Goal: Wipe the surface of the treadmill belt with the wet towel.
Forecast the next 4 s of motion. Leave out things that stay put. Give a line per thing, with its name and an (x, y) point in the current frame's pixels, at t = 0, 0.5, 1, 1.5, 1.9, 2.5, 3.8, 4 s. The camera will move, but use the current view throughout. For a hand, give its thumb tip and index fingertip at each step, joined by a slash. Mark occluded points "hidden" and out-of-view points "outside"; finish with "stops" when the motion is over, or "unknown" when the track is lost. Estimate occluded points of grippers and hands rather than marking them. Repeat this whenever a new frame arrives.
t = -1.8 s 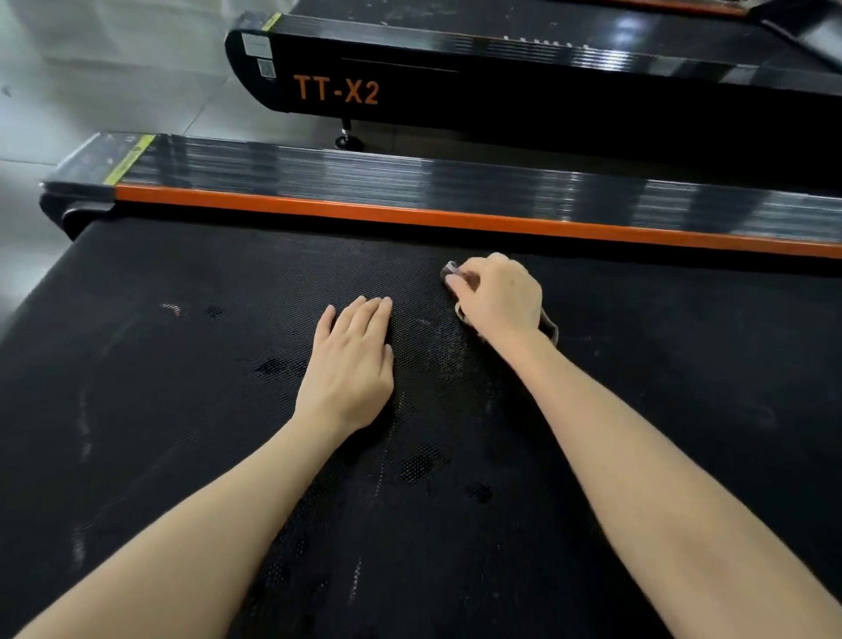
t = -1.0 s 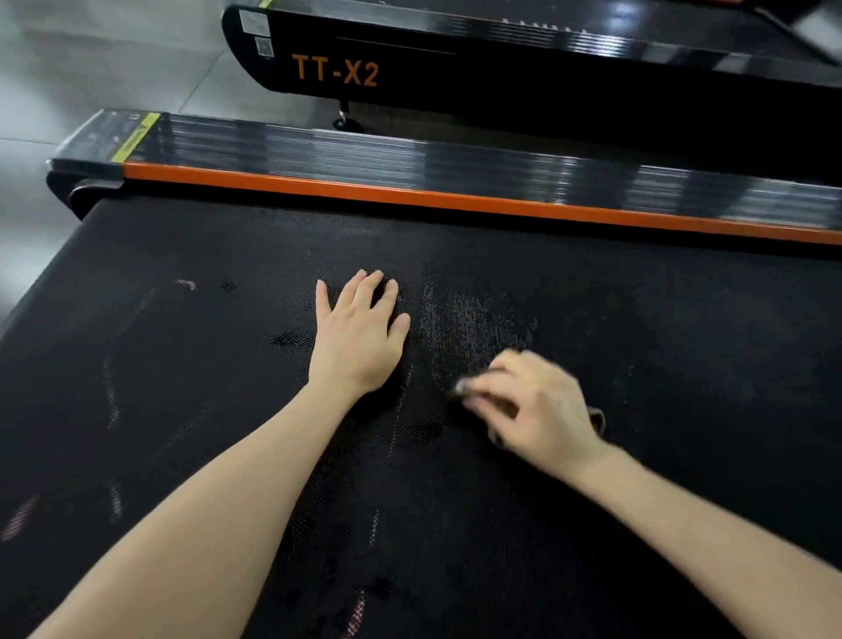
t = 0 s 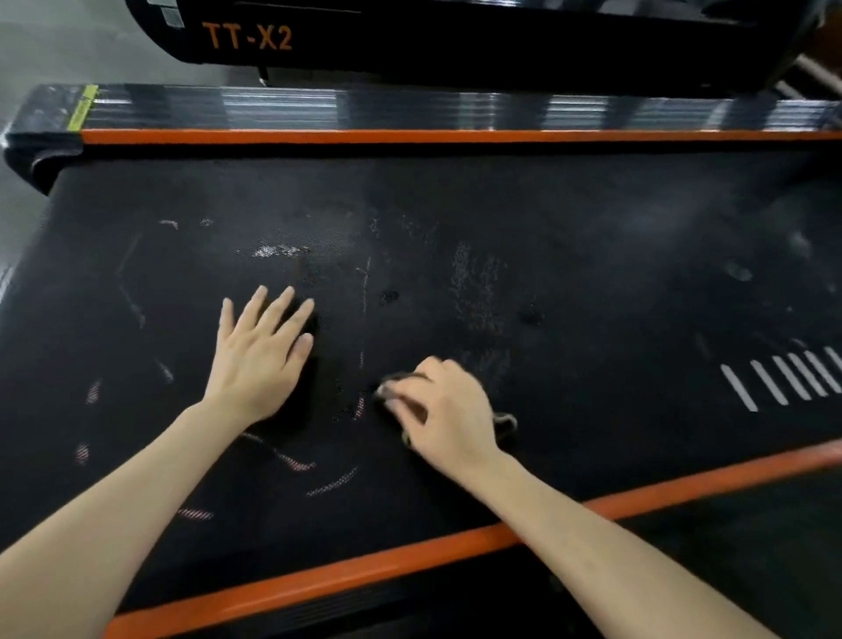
brown towel with pale trim: (410, 403) (442, 458) (396, 396) (370, 412) (390, 284) (389, 230) (403, 243) (400, 214)
left hand: (309, 333)/(305, 303) (302, 341)/(305, 307) (300, 341)/(303, 307) (301, 343)/(306, 313) (302, 342)/(305, 316) (277, 260)/(269, 234) (262, 236)/(256, 210) (261, 232)/(252, 209)
right hand: (391, 392)/(391, 386) (423, 452)/(419, 434) (374, 387)/(372, 377) (350, 399)/(350, 392) (377, 277)/(382, 272) (372, 220)/(377, 221) (389, 237)/(393, 233) (386, 205)/(390, 203)

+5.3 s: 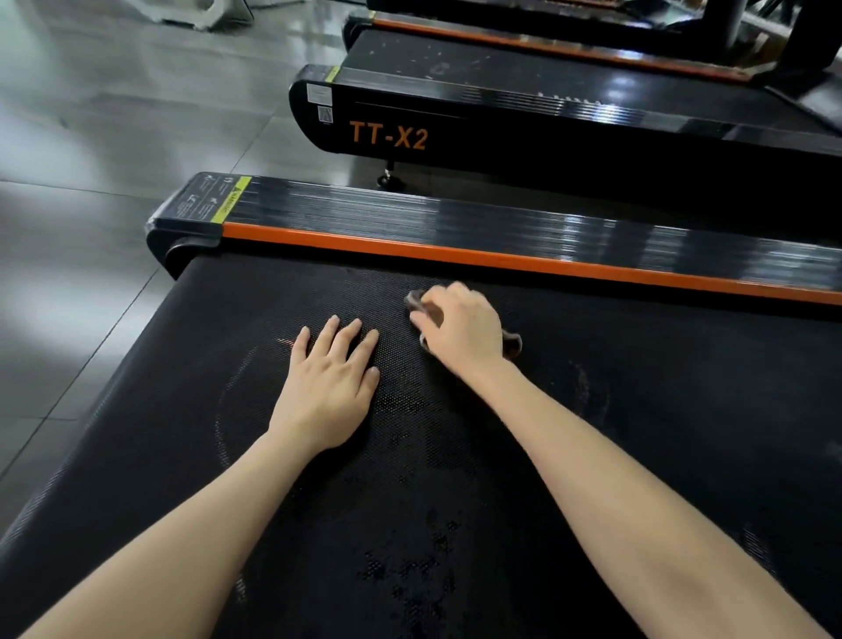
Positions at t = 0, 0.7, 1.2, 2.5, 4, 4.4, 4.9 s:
brown towel with pale trim: (433, 314) (470, 544) (658, 531) outside outside outside (515, 468)
left hand: (377, 365)/(374, 322) (371, 362)/(370, 323) (384, 480)/(396, 431) (173, 631)/(190, 560) (274, 513)/(296, 456) (270, 509)/(292, 457) (287, 400)/(295, 356)
right hand: (411, 311)/(423, 304) (436, 536)/(448, 529) (632, 516)/(638, 514) outside outside outside (503, 449)/(518, 455)

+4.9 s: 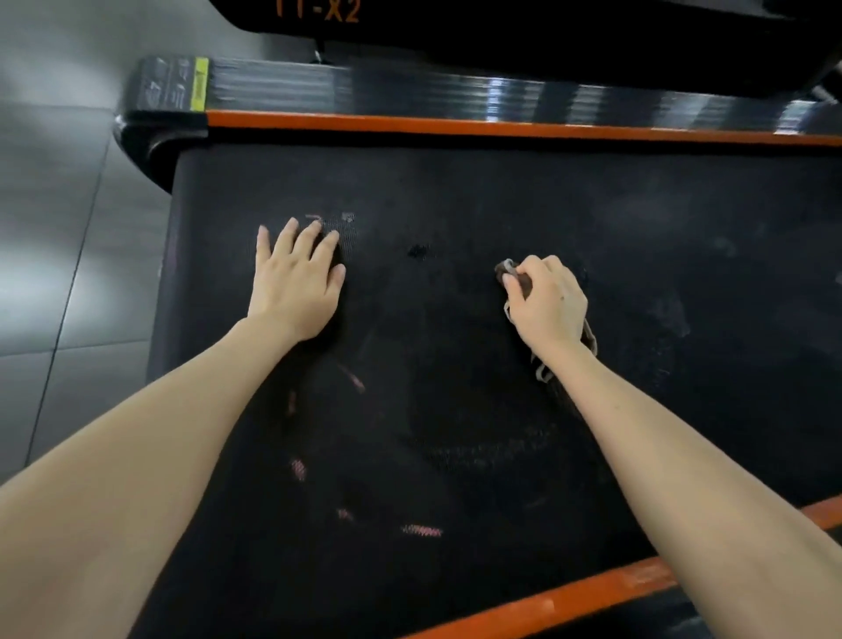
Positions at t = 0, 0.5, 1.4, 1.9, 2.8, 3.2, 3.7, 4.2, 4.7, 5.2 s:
brown towel with pale trim: (521, 285) (442, 257) (393, 246) (361, 179) (440, 382) (522, 434) (393, 521) (370, 547) (451, 537) (363, 558)
left hand: (338, 262)/(329, 230) (338, 265)/(323, 233) (337, 268)/(322, 242) (338, 265)/(325, 241) (335, 263)/(327, 231) (225, 377)/(216, 342) (197, 405)/(151, 365) (183, 405)/(145, 370) stops
right hand: (512, 273)/(522, 277) (424, 245)/(435, 255) (373, 243)/(382, 244) (347, 172)/(357, 171) (418, 375)/(421, 370) (510, 432)/(515, 431) (376, 527)/(382, 512) (342, 566)/(354, 553) (417, 544)/(425, 534) (325, 569)/(338, 556)

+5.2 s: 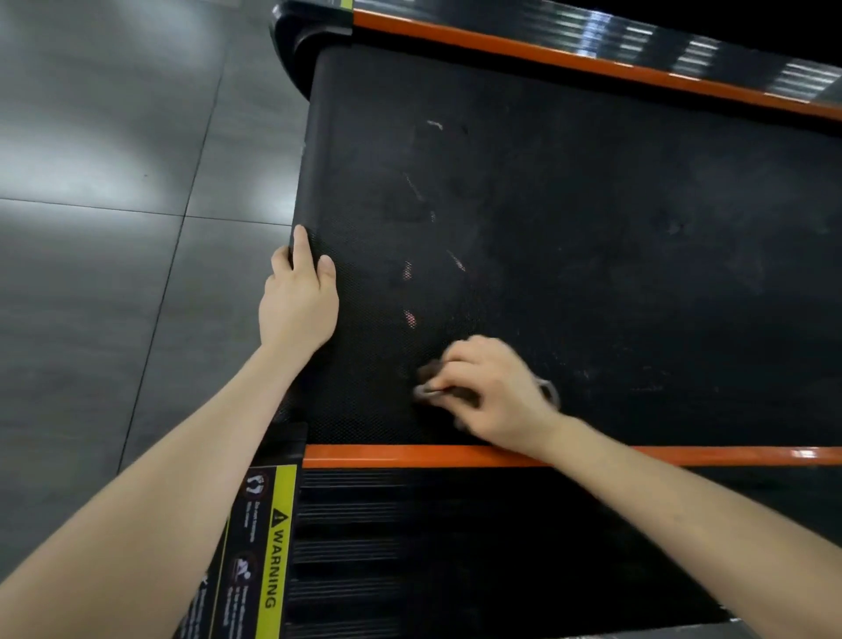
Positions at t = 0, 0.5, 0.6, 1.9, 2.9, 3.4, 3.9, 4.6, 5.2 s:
brown towel with pale trim: (458, 391) (426, 358) (427, 357) (463, 178) (417, 196) (419, 167) (434, 181) (446, 60) (393, 142)
left hand: (323, 255)/(295, 224) (319, 255)/(297, 224) (320, 255)/(297, 224) (334, 198)/(302, 173) (341, 175)/(310, 147) (343, 173)/(308, 144) (347, 172)/(308, 145) (351, 139)/(313, 109) (346, 135)/(314, 113)
right hand: (430, 390)/(436, 388) (402, 354)/(408, 352) (404, 361)/(409, 357) (453, 167)/(458, 171) (400, 193)/(405, 196) (404, 160)/(409, 163) (415, 179)/(421, 183) (442, 41)/(448, 46) (373, 135)/(379, 139)

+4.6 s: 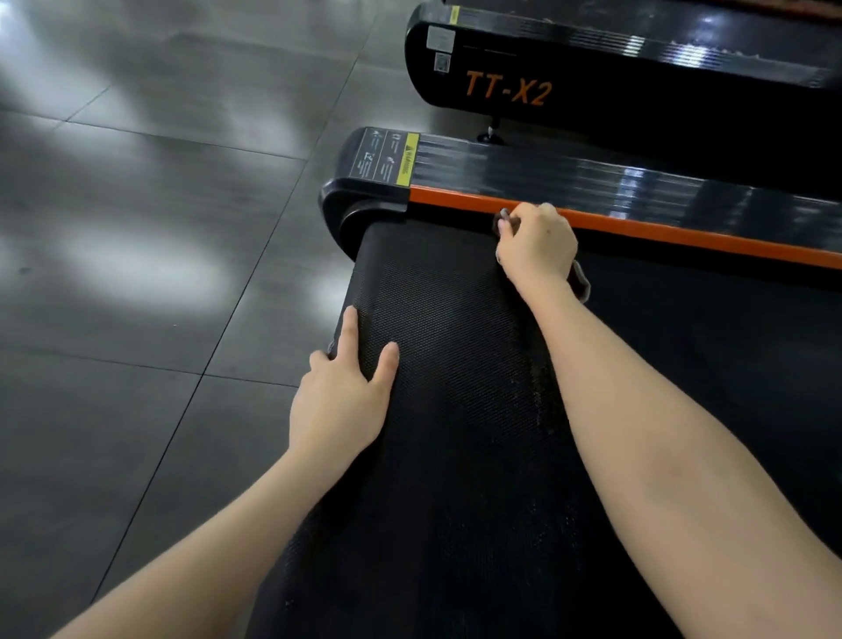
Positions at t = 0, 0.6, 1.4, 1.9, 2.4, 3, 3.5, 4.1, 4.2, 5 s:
brown towel with pale trim: (513, 231) (443, 348) outside outside outside (420, 597) (342, 509) (400, 329) (395, 342) (409, 278)
left hand: (390, 338)/(348, 296) (383, 335)/(349, 301) (316, 548)/(307, 469) (242, 519)/(297, 529) (175, 547)/(241, 510) (480, 630)/(484, 563) (411, 541)/(419, 514) (457, 348)/(445, 322) (451, 366)/(442, 344) (448, 297)/(443, 290)
right hand: (510, 212)/(516, 215) (418, 339)/(426, 336) outside outside (348, 607)/(324, 504) (483, 450)/(462, 402) (493, 438)/(501, 388) (489, 445)/(501, 395) stops

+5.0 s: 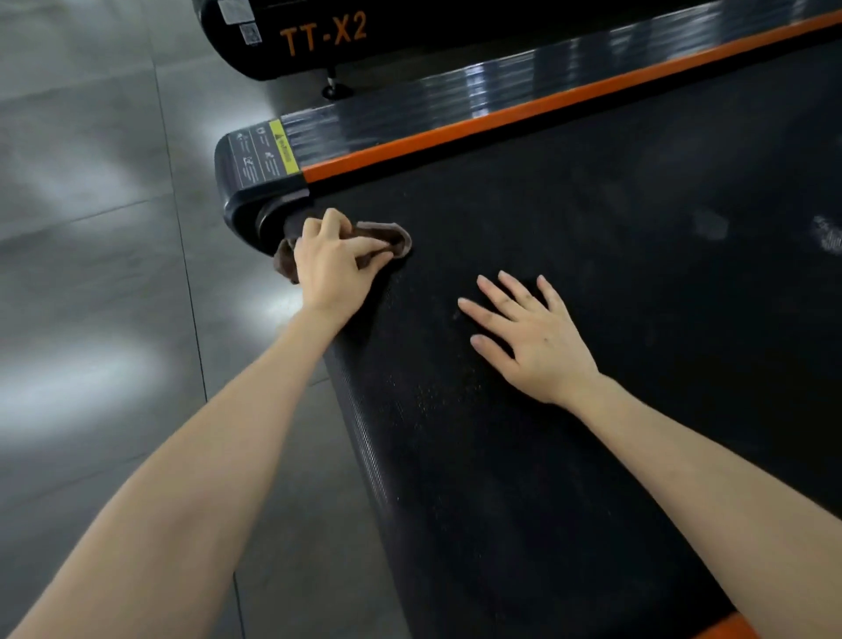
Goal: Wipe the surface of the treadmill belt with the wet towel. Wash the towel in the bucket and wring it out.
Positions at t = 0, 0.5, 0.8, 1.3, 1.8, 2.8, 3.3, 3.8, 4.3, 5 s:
brown towel with pale trim: (347, 246) (421, 465) (447, 555) (236, 600) outside hidden hidden hidden outside outside
left hand: (386, 246)/(379, 243) (481, 490)/(473, 474) (469, 578)/(476, 555) (240, 636)/(237, 500) outside unknown
right hand: (475, 332)/(463, 297) (493, 323)/(483, 284) (507, 361)/(492, 329) (242, 597)/(236, 514) outside unknown

